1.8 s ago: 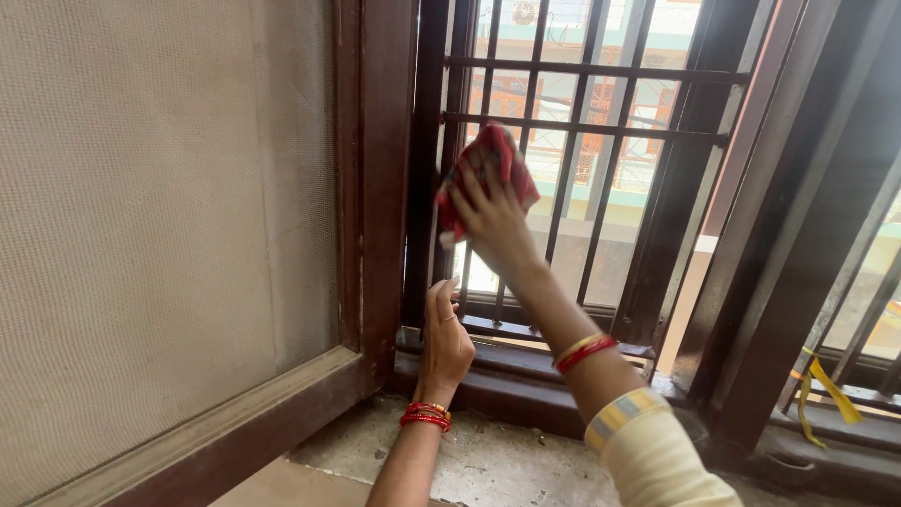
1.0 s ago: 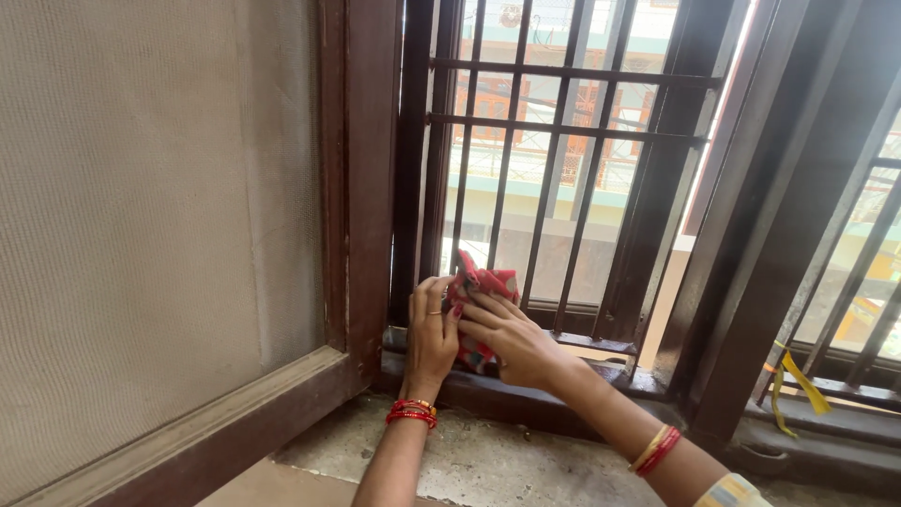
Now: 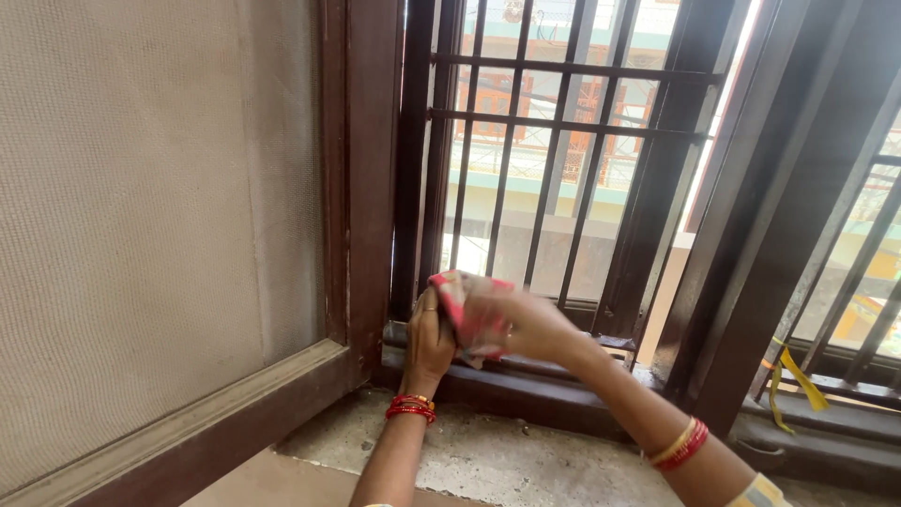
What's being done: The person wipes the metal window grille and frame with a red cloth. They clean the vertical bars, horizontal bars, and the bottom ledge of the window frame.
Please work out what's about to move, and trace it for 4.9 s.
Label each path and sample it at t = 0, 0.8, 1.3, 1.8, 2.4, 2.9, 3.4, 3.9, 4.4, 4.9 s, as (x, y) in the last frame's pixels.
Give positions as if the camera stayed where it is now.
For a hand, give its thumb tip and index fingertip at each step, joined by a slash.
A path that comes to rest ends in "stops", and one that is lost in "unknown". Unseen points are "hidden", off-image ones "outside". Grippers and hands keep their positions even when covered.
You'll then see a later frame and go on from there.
red patterned cloth: (472, 313) (582, 201) (490, 170) (480, 290) (444, 121) (430, 224) (447, 275) (502, 310) (593, 186) (574, 282)
left hand: (443, 303)/(445, 277) (450, 302)/(454, 291) (446, 300)/(452, 286) (446, 301)/(448, 288) (442, 303)/(444, 286) (439, 305)/(438, 292) (436, 298)/(436, 286) (461, 302)/(465, 284) (476, 309)/(484, 287) (472, 307)/(481, 289)
right hand: (480, 345)/(471, 339) (603, 197)/(619, 182) (501, 222)/(477, 166) (492, 317)/(467, 302) (448, 160)/(432, 103) (443, 262)/(423, 212) (434, 315)/(431, 314) (516, 333)/(478, 316) (609, 222)/(585, 179) (562, 305)/(563, 295)

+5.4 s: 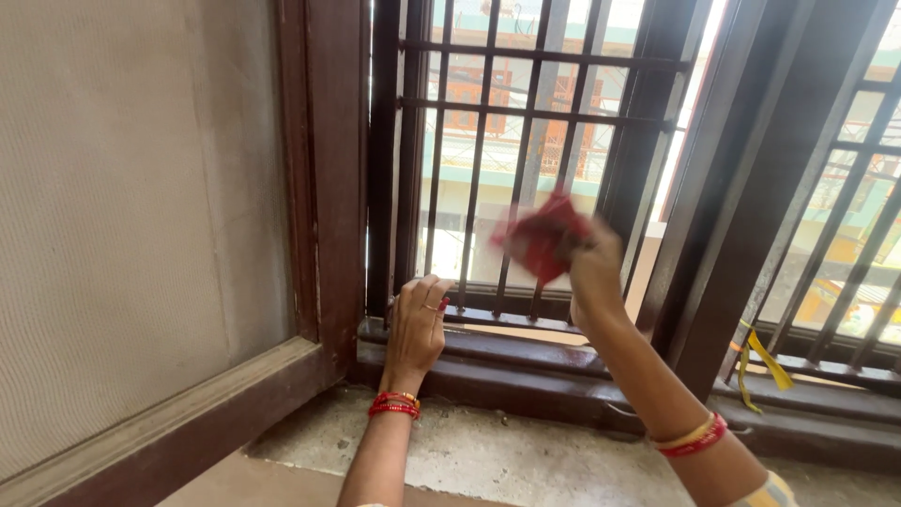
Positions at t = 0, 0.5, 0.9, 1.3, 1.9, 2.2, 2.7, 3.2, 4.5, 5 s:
red patterned cloth: (545, 237) (513, 195) (519, 169) (511, 209) (501, 273) (526, 189) (463, 208) (466, 193) (476, 120) (431, 175)
left hand: (443, 299)/(453, 278) (443, 298)/(446, 280) (442, 298)/(448, 281) (442, 297)/(448, 281) (439, 295)/(447, 279) (438, 294)/(447, 280) (436, 293)/(442, 279) (435, 292)/(440, 279) (429, 291)/(432, 276) (420, 295)/(424, 275)
right hand: (567, 236)/(549, 206) (514, 216)/(523, 185) (534, 154)/(531, 151) (521, 191)/(512, 192) (515, 280)/(503, 272) (521, 217)/(522, 184) (478, 201)/(469, 203) (473, 182)/(461, 181) (459, 163)/(479, 99) (442, 168)/(437, 154)

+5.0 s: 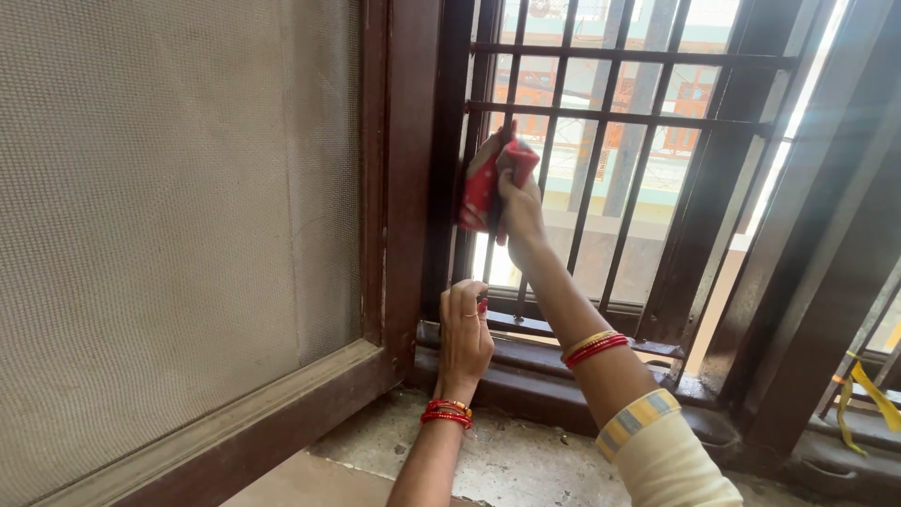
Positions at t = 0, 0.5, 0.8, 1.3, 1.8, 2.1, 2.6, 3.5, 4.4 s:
red patterned cloth: (494, 180) (485, 258) (498, 279) (687, 228) (647, 263) (680, 250) (653, 304) (639, 294) (623, 173)
left hand: (480, 303)/(485, 283) (473, 307)/(480, 284) (478, 309)/(479, 275) (481, 319)/(498, 272) (481, 319)/(503, 274) (480, 318)/(503, 274) (482, 319)/(506, 284) stops
right hand: (506, 173)/(501, 159) (485, 268)/(473, 258) (508, 301)/(496, 287) (704, 233)/(714, 206) (670, 266)/(663, 249) (703, 248)/(686, 243) (669, 282)/(663, 294) (647, 284)/(653, 262) (652, 153)/(628, 153)

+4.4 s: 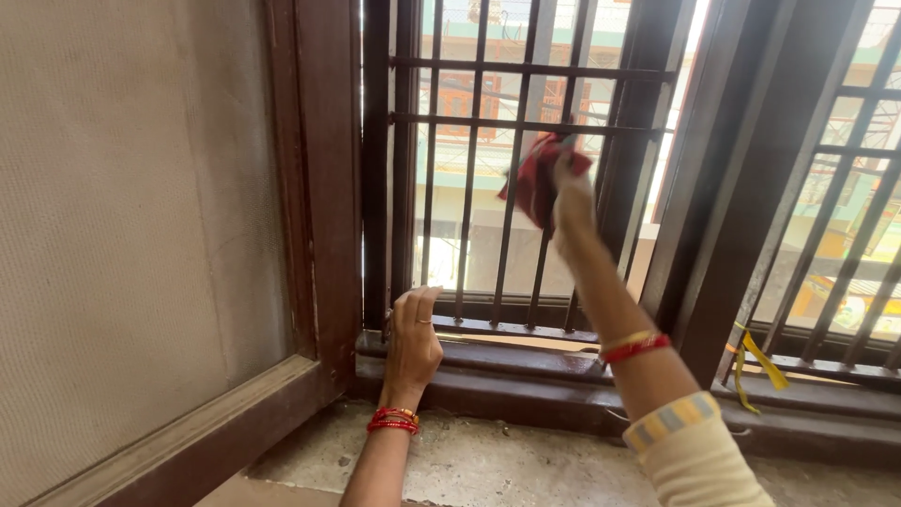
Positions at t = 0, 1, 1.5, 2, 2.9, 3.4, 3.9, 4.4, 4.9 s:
red patterned cloth: (543, 176) (539, 226) (516, 313) (515, 363) (538, 368) (589, 345) (630, 167) (599, 321) (668, 242)
left hand: (422, 321)/(442, 287) (428, 313)/(440, 289) (427, 313)/(439, 288) (430, 311)/(439, 288) (459, 330)/(479, 304) stops
right hand: (567, 157)/(547, 157) (537, 268)/(515, 229) (521, 339)/(511, 325) (540, 385)/(514, 358) (553, 387)/(501, 366) (601, 361)/(555, 340) (615, 207)/(597, 156) (609, 350)/(590, 320) (710, 241)/(727, 223)

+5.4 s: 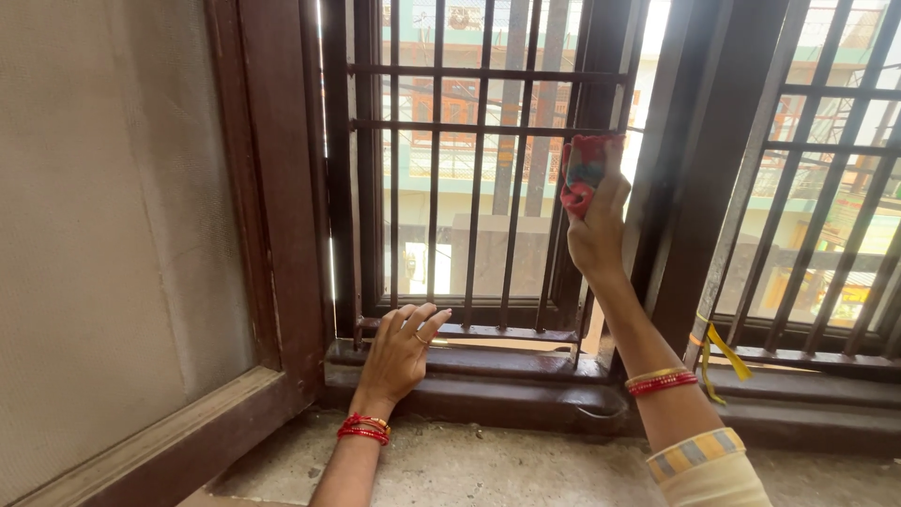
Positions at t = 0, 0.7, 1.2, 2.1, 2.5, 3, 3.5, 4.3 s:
red patterned cloth: (587, 172) (573, 303) (582, 332) (558, 168) (546, 267) (583, 213) (532, 286) (565, 142)
right hand: (576, 204)/(612, 145) (562, 341)/(557, 306) (586, 354)/(569, 346) (558, 159)/(566, 149) (544, 263)/(539, 253) (567, 242)/(578, 192) (523, 300)/(521, 267) (549, 168)/(542, 120)

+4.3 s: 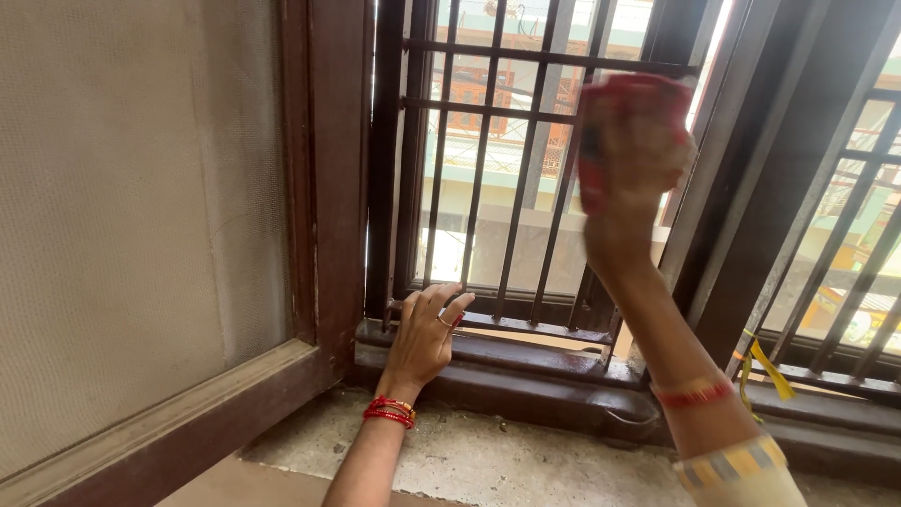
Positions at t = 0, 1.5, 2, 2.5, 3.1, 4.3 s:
red patterned cloth: (631, 134) (533, 353) (419, 301) (416, 126) (393, 197) (422, 137)
left hand: (450, 316)/(473, 293) (470, 316)/(508, 314) (408, 299)/(412, 290) (427, 142)/(451, 80) (397, 225)/(422, 186) (456, 154)/(424, 104)
right hand: (607, 160)/(611, 109) (541, 308)/(527, 311) (494, 332)/(502, 292) (489, 352)/(492, 322) (499, 352)/(501, 331) (503, 350)/(508, 331)

